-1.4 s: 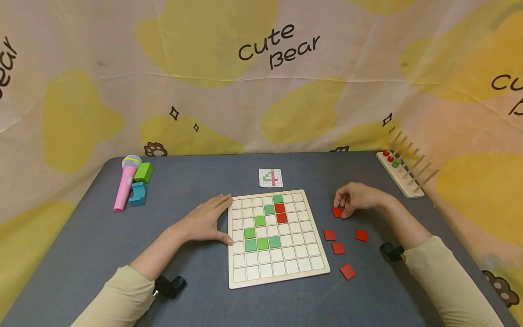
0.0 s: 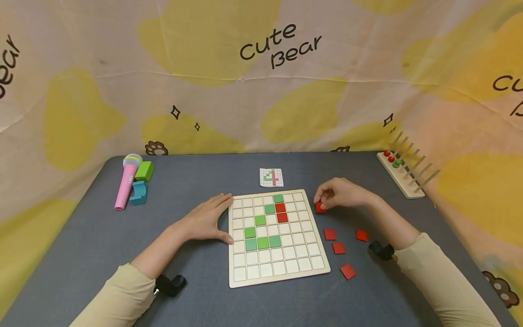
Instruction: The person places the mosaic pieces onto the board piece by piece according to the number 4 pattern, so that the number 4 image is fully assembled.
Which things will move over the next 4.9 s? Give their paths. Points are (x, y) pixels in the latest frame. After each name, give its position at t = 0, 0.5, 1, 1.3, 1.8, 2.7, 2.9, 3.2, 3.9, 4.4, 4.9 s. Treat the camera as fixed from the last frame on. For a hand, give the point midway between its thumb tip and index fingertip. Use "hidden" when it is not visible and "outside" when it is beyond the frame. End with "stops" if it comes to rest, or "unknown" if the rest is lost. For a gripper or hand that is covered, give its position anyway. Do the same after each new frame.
red square mosaic tile: (320, 208) (302, 214) (288, 223) (285, 226) stops
right hand: (316, 207) (298, 214) (285, 219) (283, 222) (283, 225) (298, 218) (309, 219) (319, 222) (328, 234) stops

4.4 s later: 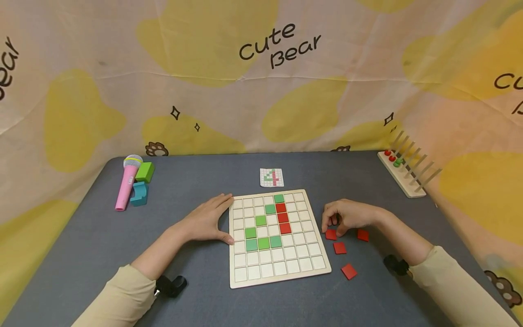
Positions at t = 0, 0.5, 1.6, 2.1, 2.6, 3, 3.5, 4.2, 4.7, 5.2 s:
red square mosaic tile: (332, 234) (329, 230) (307, 224) (291, 233) (288, 239) stops
right hand: (329, 235) (330, 231) (302, 223) (287, 230) (285, 236) (284, 237) (297, 228) (330, 236) (337, 249) (337, 251)

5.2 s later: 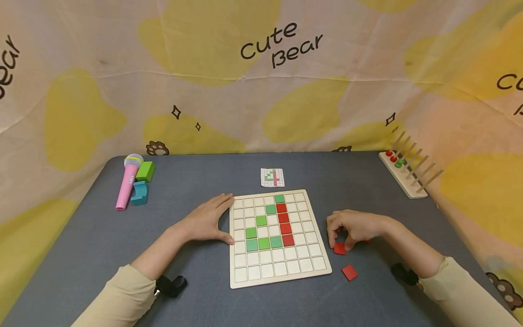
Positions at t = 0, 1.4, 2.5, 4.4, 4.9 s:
red square mosaic tile: (340, 249) (308, 240) (291, 253) stops
right hand: (337, 252) (304, 239) (288, 250) (341, 264) (348, 274)

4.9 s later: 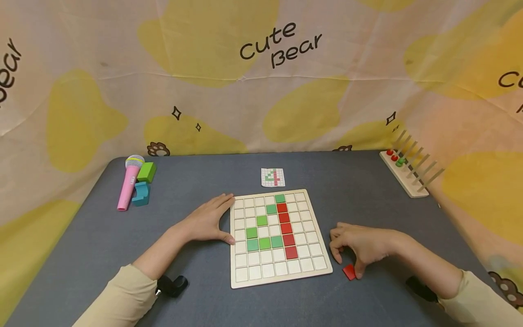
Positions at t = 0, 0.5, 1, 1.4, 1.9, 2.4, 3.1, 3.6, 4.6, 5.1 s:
red square mosaic tile: (350, 272) (344, 259) (336, 246) (324, 238) (306, 246) (295, 261) (294, 267) stops
right hand: (349, 273) (343, 262) (334, 246) (319, 240) (301, 246) (292, 258) (292, 264) (303, 239) (362, 234) (367, 237)

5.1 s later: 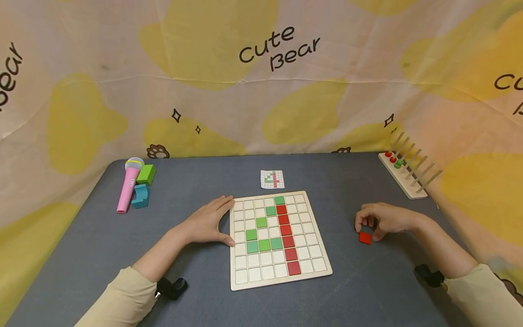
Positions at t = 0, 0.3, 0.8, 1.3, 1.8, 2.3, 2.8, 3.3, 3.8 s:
red square mosaic tile: (364, 238) (361, 235) (350, 230) (329, 226) (308, 233) (300, 240) stops
right hand: (367, 238) (363, 236) (350, 229) (326, 226) (304, 232) (297, 238) (297, 239) (298, 224) unknown

